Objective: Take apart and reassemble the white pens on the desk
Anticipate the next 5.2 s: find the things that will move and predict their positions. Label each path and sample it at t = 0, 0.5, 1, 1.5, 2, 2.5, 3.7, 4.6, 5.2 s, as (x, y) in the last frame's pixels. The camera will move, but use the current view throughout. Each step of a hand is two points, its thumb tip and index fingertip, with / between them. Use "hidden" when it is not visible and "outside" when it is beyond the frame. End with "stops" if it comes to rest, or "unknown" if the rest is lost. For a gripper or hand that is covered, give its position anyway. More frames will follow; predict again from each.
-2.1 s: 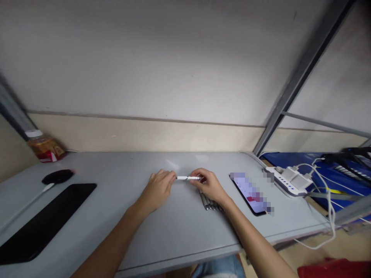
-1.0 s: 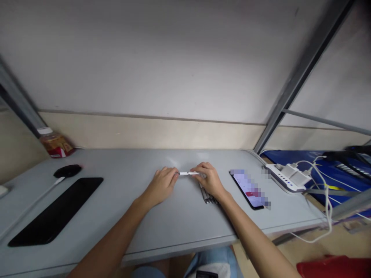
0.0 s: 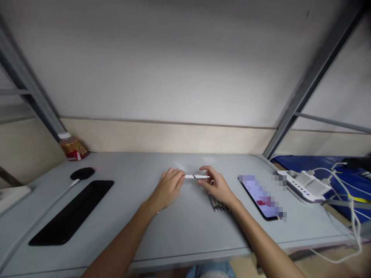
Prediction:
white pen with grey grip: (190, 177) (189, 178) (190, 179) (189, 178) (190, 180) (212, 175) (210, 176) hidden hidden
white pen with grey grip: hidden hidden hidden hidden (163, 206) (163, 206) (163, 206) (175, 181) (188, 179)
left hand: (184, 178)/(186, 183) (185, 179)/(186, 183) (184, 179)/(187, 182) (185, 179)/(186, 183) (181, 179)/(182, 185) (176, 173)/(175, 173) (173, 182)/(166, 187) (179, 178)/(174, 184) (188, 182)/(190, 182)
right hand: (201, 180)/(200, 175) (202, 180)/(201, 186) (202, 179)/(202, 185) (200, 183)/(199, 175) (200, 183)/(201, 192) (214, 162)/(209, 164) (210, 165)/(205, 161) (201, 181)/(201, 172) (196, 179)/(194, 182)

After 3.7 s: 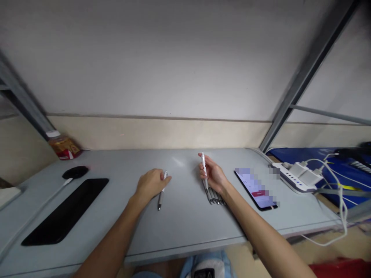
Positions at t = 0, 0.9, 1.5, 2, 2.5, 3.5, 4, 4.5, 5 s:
white pen with grey grip: (162, 191) (169, 176) (180, 175) (185, 173) (186, 170) (187, 171) (186, 173) stops
left hand: (169, 177)/(161, 182) (174, 173)/(170, 179) (183, 177)/(185, 177) (183, 176)/(185, 175) (180, 173)/(181, 177) (182, 173)/(182, 177) (182, 175)/(183, 177) (183, 175)/(182, 180) (183, 176)/(183, 180)
right hand: (205, 159)/(200, 155) (196, 175)/(196, 167) (191, 173)/(190, 177) (196, 167)/(196, 175) (198, 163)/(198, 175) (196, 169)/(193, 168) (195, 172)/(193, 172) stops

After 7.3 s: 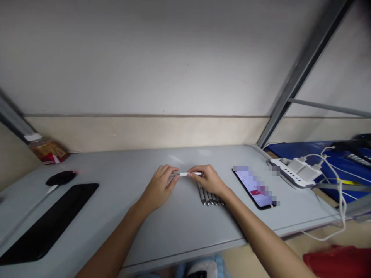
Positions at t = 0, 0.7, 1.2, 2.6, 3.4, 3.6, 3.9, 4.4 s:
white pen with grey grip: (181, 175) (182, 175) (182, 175) (203, 169) (210, 167) stops
left hand: (178, 176)/(180, 175) (179, 179)/(179, 179) (175, 177)/(175, 184) (178, 177)/(181, 180) (155, 168)/(155, 170) (154, 170)/(154, 169) (151, 173)/(152, 170) (161, 177)/(163, 176)
right hand: (189, 175)/(187, 177) (189, 176)/(185, 178) (188, 180)/(185, 170) (204, 156)/(199, 158) (211, 155)/(210, 147) (211, 155)/(209, 148) stops

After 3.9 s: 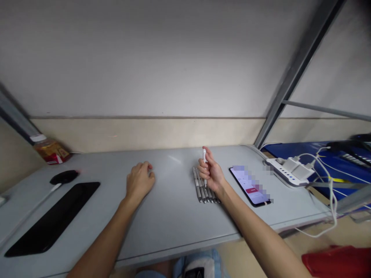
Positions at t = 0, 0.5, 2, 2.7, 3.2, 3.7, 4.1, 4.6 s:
white pen with grey grip: (205, 168) (204, 167) (214, 180) hidden hidden hidden hidden hidden
bunch of white and grey pens: (205, 188) (205, 188) (205, 188) (198, 178) (196, 174) (186, 174) (171, 182) (170, 185)
left hand: (150, 172)/(151, 170) (160, 176)/(162, 175) (167, 177)/(169, 177) (169, 176)/(171, 177) (172, 176)/(173, 178) (178, 178)/(179, 169) (171, 184)/(176, 169) (170, 179)/(176, 169)
right hand: (206, 155)/(204, 148) (205, 155)/(204, 150) (190, 177)/(188, 171) (190, 180)/(198, 167) (195, 184)/(186, 167) (183, 175)/(185, 159) (171, 174)/(176, 162) (181, 184)/(177, 168)

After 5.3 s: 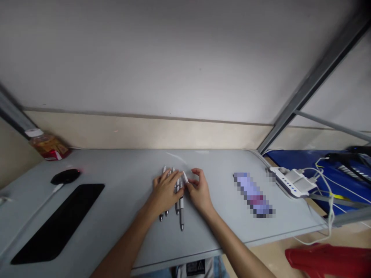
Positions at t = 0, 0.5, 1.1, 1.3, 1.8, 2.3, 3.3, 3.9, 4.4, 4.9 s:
bunch of white and grey pens: (172, 199) (163, 202) (160, 203) (158, 203) (154, 195) stops
white pen with grey grip: (188, 184) (200, 186) (206, 184) (210, 183) (195, 175) (194, 182) (189, 179) (187, 179) (188, 180) (189, 182)
left hand: (180, 187)/(184, 174) (173, 186)/(176, 175) (175, 183)/(172, 173) (175, 184)/(173, 174) (191, 179)/(190, 178) (193, 183)/(191, 187) (187, 181)/(189, 181) (183, 180)/(184, 185) (185, 181)/(185, 185) (189, 184)/(189, 186)
right hand: (189, 186)/(192, 172) (193, 173)/(193, 169) (200, 170)/(198, 168) (206, 167)/(204, 168) (211, 170)/(210, 169) (197, 182)/(197, 191) (191, 181)/(190, 178) (190, 182)/(189, 181) (193, 181)/(189, 183) (195, 183)/(191, 180)

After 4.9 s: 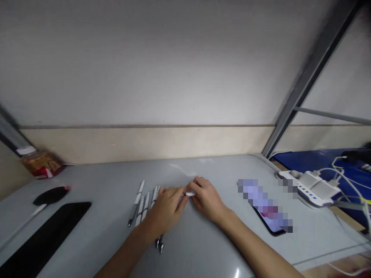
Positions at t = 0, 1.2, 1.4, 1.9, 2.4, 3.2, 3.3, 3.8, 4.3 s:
white pen with grey grip: (186, 195) (186, 182) (186, 181) (185, 186) (185, 183) (185, 190) stops
left hand: (186, 196)/(186, 199) (178, 188)/(184, 186) (178, 187)/(183, 185) (179, 190)/(187, 186) (177, 188)/(181, 187) (184, 193)/(185, 195) (185, 193)/(186, 193) (185, 194)/(185, 196) (183, 194)/(185, 197)
right hand: (194, 195)/(189, 192) (198, 180)/(194, 181) (200, 177)/(194, 174) (196, 185)/(189, 182) (197, 184)/(191, 181) (190, 192)/(186, 191) (190, 191)/(186, 190) (191, 192)/(186, 192) (191, 193)/(188, 194)

